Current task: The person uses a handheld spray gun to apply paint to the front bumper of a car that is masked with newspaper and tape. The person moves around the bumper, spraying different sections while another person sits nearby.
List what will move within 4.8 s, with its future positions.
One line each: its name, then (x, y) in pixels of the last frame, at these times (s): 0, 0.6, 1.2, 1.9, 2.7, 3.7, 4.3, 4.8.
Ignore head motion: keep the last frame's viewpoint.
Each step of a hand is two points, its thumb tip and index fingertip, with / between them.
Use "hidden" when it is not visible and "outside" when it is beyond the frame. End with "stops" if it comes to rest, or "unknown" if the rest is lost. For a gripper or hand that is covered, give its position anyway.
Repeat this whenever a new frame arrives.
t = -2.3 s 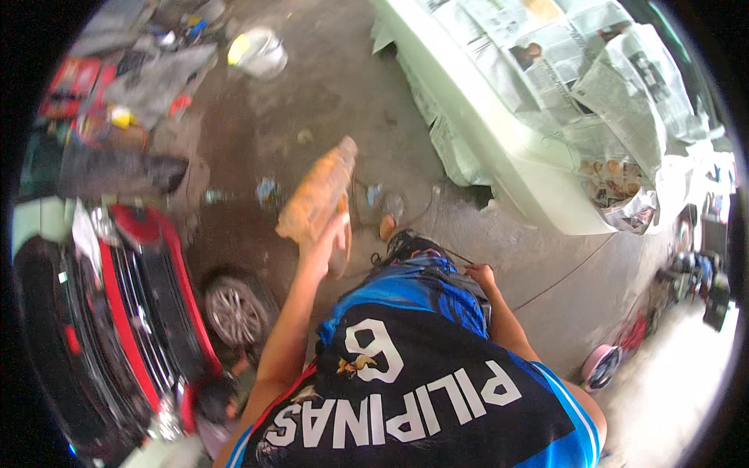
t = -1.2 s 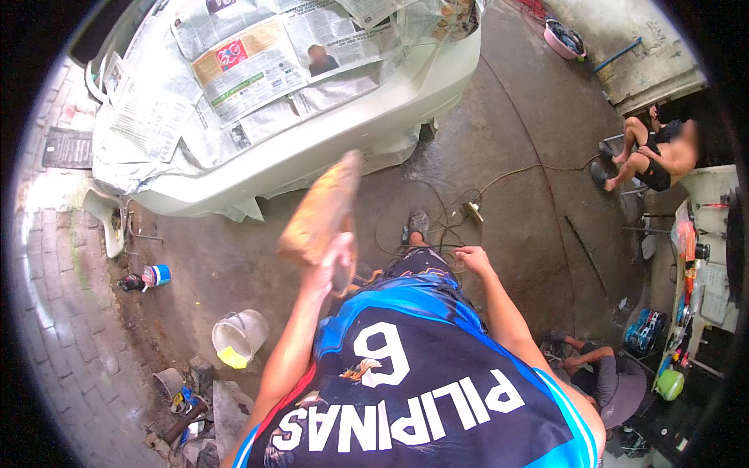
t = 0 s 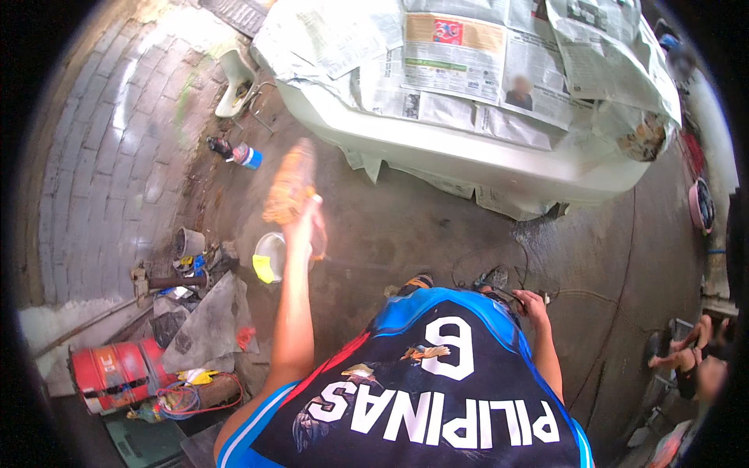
orange heat gun: (290, 187) (489, 249) (322, 224) (476, 260) (437, 239) (358, 231) (570, 216) (345, 179)
black power cord: (506, 294) (515, 305) (507, 308) (521, 319) (534, 324) (539, 288) (536, 293) (513, 291)
left hand: (317, 200)/(311, 201) (477, 279)/(482, 261) (349, 232)/(344, 240) (466, 287)/(468, 274) (449, 258)/(442, 262) (382, 237)/(379, 244) (574, 253)/(559, 253) (370, 199)/(362, 204)
right hand: (519, 293)/(514, 294) (520, 308)/(518, 310) (512, 310)/(510, 311) (528, 325)/(527, 325) (539, 331)/(538, 331) (546, 288)/(544, 291) (540, 303)/(542, 306) (517, 303)/(519, 303)

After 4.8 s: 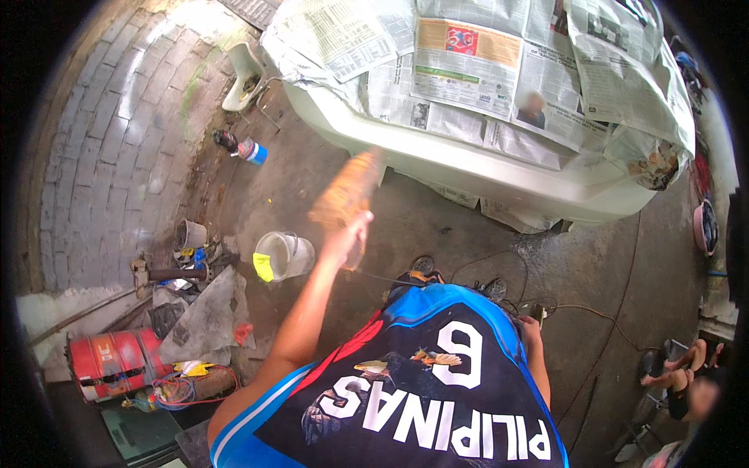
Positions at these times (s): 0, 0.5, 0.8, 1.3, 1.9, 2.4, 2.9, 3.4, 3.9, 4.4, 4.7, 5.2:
orange heat gun: (346, 193) (297, 191) (295, 192) (300, 203) (273, 196) (484, 246) (508, 254) (606, 283) (558, 268) (512, 345) (485, 318) (578, 313)
black power cord: (510, 307) (495, 295) (487, 296) (477, 310) (482, 314) (501, 330) (517, 353) (517, 352) (520, 354) (555, 350) (560, 326) (557, 364)
left hand: (371, 215)/(363, 219) (322, 205)/(315, 202) (312, 207)/(306, 204) (319, 217)/(315, 220) (295, 193)/(293, 200) (481, 271)/(473, 266) (499, 280)/(496, 269) (596, 306)/(592, 298) (554, 292)/(547, 292) (486, 367)/(502, 354) (470, 349)/(467, 340) (577, 331)/(571, 333)
right hand: (513, 319)/(516, 319) (501, 305)/(505, 300) (487, 308)/(491, 305) (485, 317)/(488, 317) (484, 323)/(487, 319) (499, 336)/(502, 335) (519, 361)/(517, 362) (517, 358)/(514, 359) (519, 361)/(517, 362) (571, 358)/(564, 347) (577, 329)/(568, 317) (561, 369)/(555, 368)

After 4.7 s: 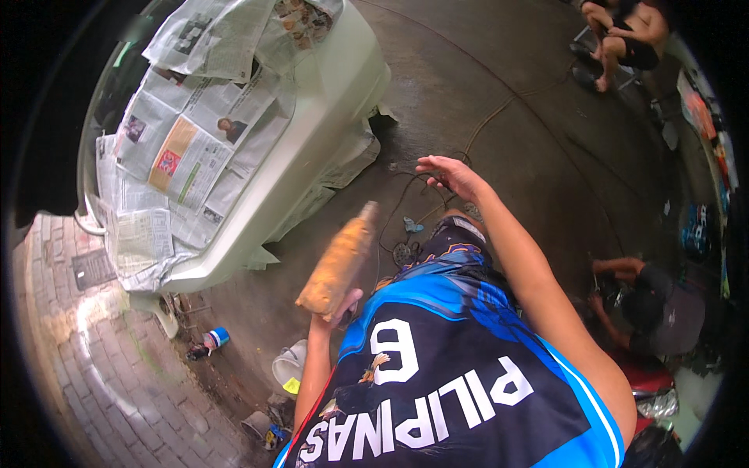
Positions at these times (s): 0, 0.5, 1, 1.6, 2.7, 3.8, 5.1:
orange heat gun: (338, 263) (374, 167) (401, 124) (478, 84) (444, 102) (413, 120) (451, 99)
black power cord: (424, 177) (491, 187) (505, 219) (499, 223) (497, 225) (497, 225) (502, 222)
left hand: (359, 291)/(353, 288) (409, 168)/(407, 176) (428, 126)/(427, 134) (489, 106)/(484, 93) (472, 125)/(460, 129) (438, 119)/(436, 131) (456, 121)/(442, 107)
right hand: (434, 159)/(423, 163) (499, 185)/(495, 191) (516, 212)/(513, 218) (511, 221)/(506, 225) stops

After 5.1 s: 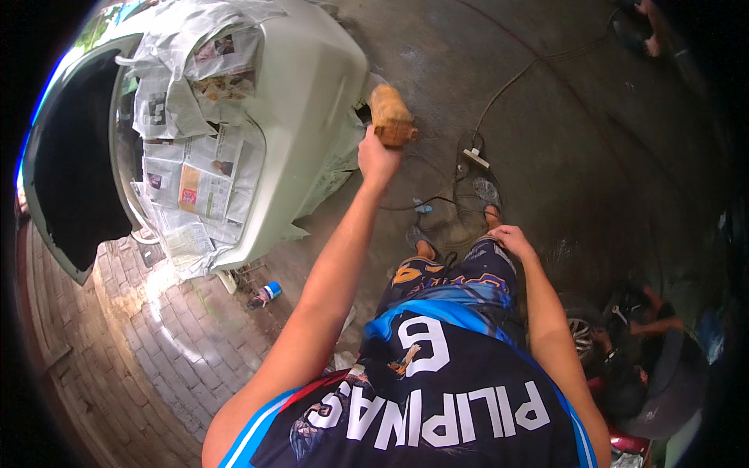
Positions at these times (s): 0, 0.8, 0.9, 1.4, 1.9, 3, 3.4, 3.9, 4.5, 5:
orange heat gun: (391, 116) (422, 111) (407, 129) (349, 180) (317, 206) (291, 279) (249, 188) (375, 138) (283, 139) (282, 267)
black power cord: (482, 234) (498, 223) (500, 221) (508, 200) (505, 191) (495, 189) (496, 194) (497, 204) (504, 196) (499, 191)
left hand: (398, 143)/(380, 130) (436, 138)/(424, 125) (428, 152)/(414, 143) (376, 177)/(373, 183) (348, 207)/(352, 215) (299, 260)/(305, 266) (276, 183)/(283, 191) (379, 167)/(361, 157) (315, 140)/(309, 147) (297, 249)/(301, 255)
right hand: (492, 232)/(489, 235) (508, 221)/(505, 225) (511, 219)/(507, 222) (518, 201)/(514, 204) (517, 187)/(515, 190) (501, 185)/(499, 187) (501, 188)/(501, 189) (507, 206)/(505, 209) (512, 189)/(510, 191) (510, 195)/(510, 198)

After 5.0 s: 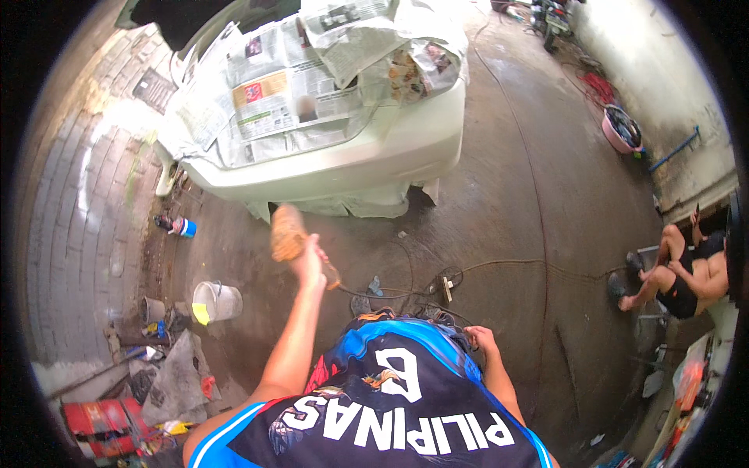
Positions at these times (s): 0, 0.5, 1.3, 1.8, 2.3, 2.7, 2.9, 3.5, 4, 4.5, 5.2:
orange heat gun: (288, 235) (458, 143) (305, 268) (436, 246) (447, 181) (360, 259) (277, 280) (439, 248) (259, 274) (306, 261) (238, 244)
black power cord: (461, 322) (460, 333) (466, 340) (470, 332) (471, 343) (476, 337) (470, 338) (487, 333) (460, 327) (401, 311) (359, 302)
left hand: (316, 235)/(313, 243) (464, 178)/(454, 161) (325, 274)/(322, 278) (443, 270)/(435, 264) (467, 215)/(459, 203) (380, 274)/(376, 278) (298, 274)/(299, 277) (439, 267)/(430, 258) (276, 266)/(279, 271) (309, 277)/(309, 285) (247, 254)/(248, 261)
right hand: (468, 329)/(465, 331) (469, 339)/(463, 339) (475, 346)/(471, 347) (477, 336)/(474, 339) (478, 347)/(475, 348) (482, 339)/(479, 343) (477, 341)/(474, 343) (493, 338)/(491, 340) (469, 329)/(467, 331) (403, 308)/(408, 314) (360, 303)/(364, 307)

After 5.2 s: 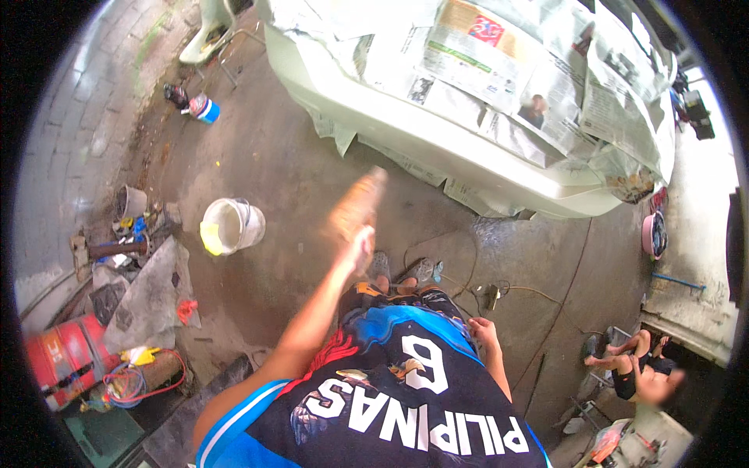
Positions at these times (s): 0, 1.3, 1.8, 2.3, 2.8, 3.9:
orange heat gun: (357, 207) (478, 228) (262, 124) (360, 181) (309, 162) (391, 170)
black power cord: (466, 316) (453, 320) (432, 307) (430, 319) (426, 324) (420, 328)
left hand: (372, 230)/(368, 238) (471, 250)/(469, 234) (288, 138)/(284, 148) (362, 206)/(353, 204) (327, 182)/(321, 186) (398, 199)/(390, 202)
right hand: (470, 319)/(468, 321) (457, 323)/(454, 325) (434, 310)/(431, 316) (431, 319)/(428, 321) (425, 328)/(421, 328) (421, 336)/(417, 335)

